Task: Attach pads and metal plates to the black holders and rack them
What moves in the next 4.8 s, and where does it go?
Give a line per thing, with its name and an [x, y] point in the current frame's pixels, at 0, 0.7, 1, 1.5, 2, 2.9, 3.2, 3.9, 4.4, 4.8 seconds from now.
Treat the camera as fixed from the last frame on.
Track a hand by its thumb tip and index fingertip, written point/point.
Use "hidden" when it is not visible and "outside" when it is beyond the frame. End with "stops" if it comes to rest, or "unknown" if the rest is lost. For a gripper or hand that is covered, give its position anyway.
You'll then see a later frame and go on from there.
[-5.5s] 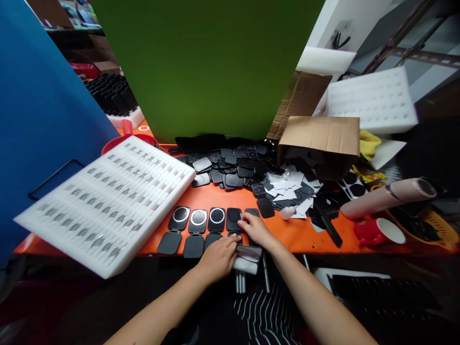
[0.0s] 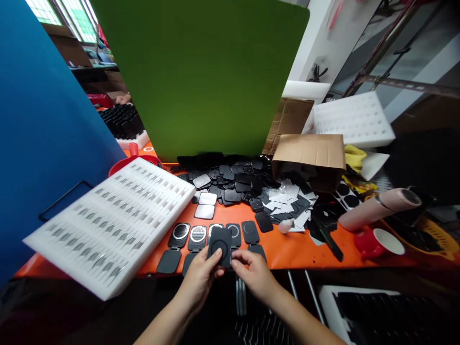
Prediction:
black pad with ring: hidden hidden hidden [223, 229] [214, 235] stops
pad sheet with white backing: [220, 248] [211, 291] [208, 291] [220, 291] [221, 275] [222, 279] [223, 280] [220, 284] [220, 284] [218, 276]
left hand: [224, 250]/[226, 251] [210, 283]/[214, 283] [206, 285]/[210, 283] [210, 286]/[216, 283] [214, 275]/[216, 276] [215, 274]/[216, 274] [215, 275]/[217, 275] [212, 273]/[216, 273] [214, 274]/[217, 274] [210, 265]/[215, 262]
right hand: [233, 261]/[228, 260] [226, 297]/[218, 292] [225, 285]/[217, 284] [228, 229]/[231, 229] [220, 233]/[222, 234] [220, 233]/[221, 234] [220, 233]/[221, 234] [215, 232]/[220, 229] [217, 227]/[221, 227] [220, 249]/[214, 240]

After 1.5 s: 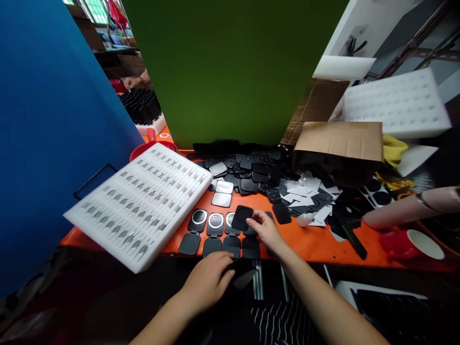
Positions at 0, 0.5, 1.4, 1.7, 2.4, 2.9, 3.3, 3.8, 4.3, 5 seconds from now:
black pad with ring: [242, 218] [232, 223] stops
black pad with ring: hidden hidden hidden hidden hidden hidden [232, 253] [263, 231] [290, 212] [229, 254]
pad sheet with white backing: [243, 277] [241, 262] [241, 265] [242, 266] [239, 269] [239, 270] [241, 263] [241, 270] hidden hidden
left hand: [233, 272]/[238, 268] [234, 261]/[236, 262] [234, 260]/[235, 260] [235, 261]/[235, 260] [232, 259]/[235, 259] [234, 260]/[235, 260] [233, 252]/[236, 249] [239, 257]/[239, 257] [224, 196]/[220, 189] [213, 250]/[226, 248]
right hand: [249, 219]/[250, 218] [239, 221]/[241, 223] [239, 222]/[239, 223] [239, 221]/[239, 222] [233, 220]/[238, 218] [235, 216]/[239, 216] [243, 237]/[237, 228] [241, 256]/[231, 251] [308, 214]/[301, 215] [239, 250]/[241, 254]

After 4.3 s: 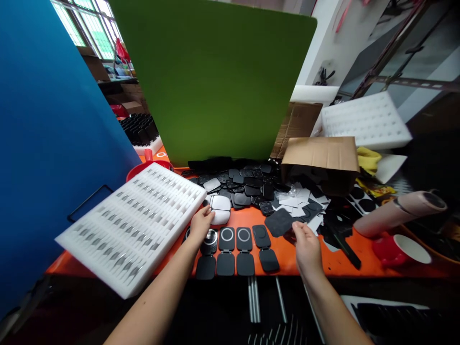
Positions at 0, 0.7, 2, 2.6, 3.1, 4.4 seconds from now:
black hinged holder: [208, 254] [208, 254] [227, 266] [233, 268] [235, 269] [219, 281]
black pad with ring: [279, 223] [220, 270] [231, 244] [233, 247] [234, 248] [220, 263]
left hand: [216, 211]/[213, 205] [205, 267]/[218, 265] [228, 275]/[225, 246] [236, 280]/[235, 252] [238, 281]/[236, 253] [222, 270]/[224, 268]
right hand: [294, 224]/[290, 226] [231, 266]/[234, 270] [239, 247]/[240, 249] [242, 249]/[243, 251] [242, 250]/[245, 253] [228, 245]/[226, 257]

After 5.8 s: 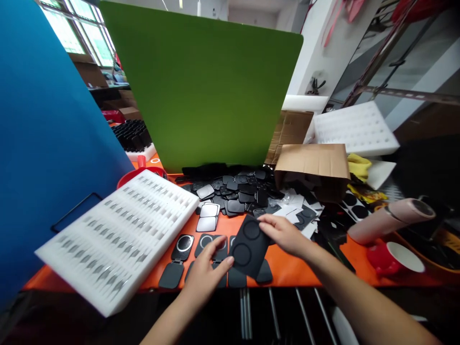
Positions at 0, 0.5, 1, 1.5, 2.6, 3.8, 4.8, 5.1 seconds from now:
black hinged holder: [178, 262] [178, 262] [178, 262] [178, 262] [181, 266] [234, 285] stops
black pad with ring: hidden hidden hidden [251, 261] [241, 262] [233, 261] stops
pad sheet with white backing: [249, 246] [228, 288] [231, 262] [230, 211] stops
left hand: [228, 258]/[227, 241] [229, 275]/[236, 265] [224, 256]/[227, 251] [239, 259]/[244, 256] [188, 264]/[190, 257] [239, 301]/[239, 265] stops
right hand: [263, 222]/[254, 224] [239, 267]/[228, 268] [267, 245]/[264, 252] [248, 265]/[247, 260] [248, 268]/[251, 272] [243, 265]/[245, 267] stops

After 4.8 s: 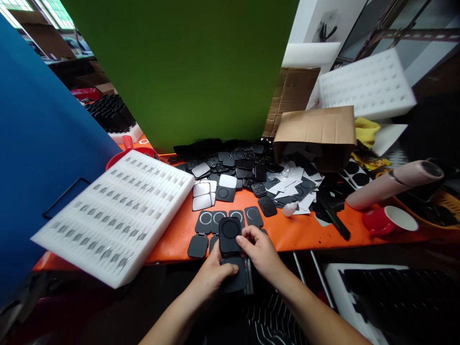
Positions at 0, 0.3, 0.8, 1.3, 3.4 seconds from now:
black hinged holder: [231, 257] [232, 257] [232, 259] [234, 264] [360, 343]
left hand: [238, 269]/[236, 238] [239, 269]/[237, 238] [239, 270]/[236, 238] [241, 254]/[240, 250] [338, 314]/[328, 306]
right hand: [239, 238]/[241, 241] [239, 238]/[241, 240] [239, 239]/[242, 243] [238, 237]/[242, 236] outside

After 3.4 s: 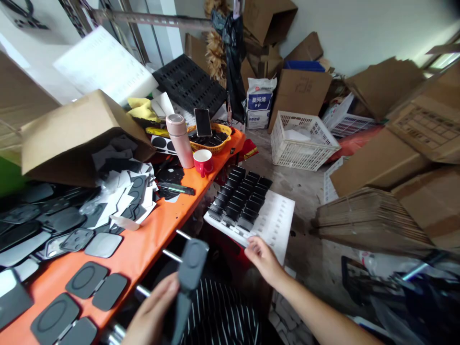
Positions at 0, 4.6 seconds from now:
left hand: [178, 282]/[181, 279] [96, 331]/[88, 326]
right hand: [249, 249]/[247, 238] [282, 204]/[281, 198]

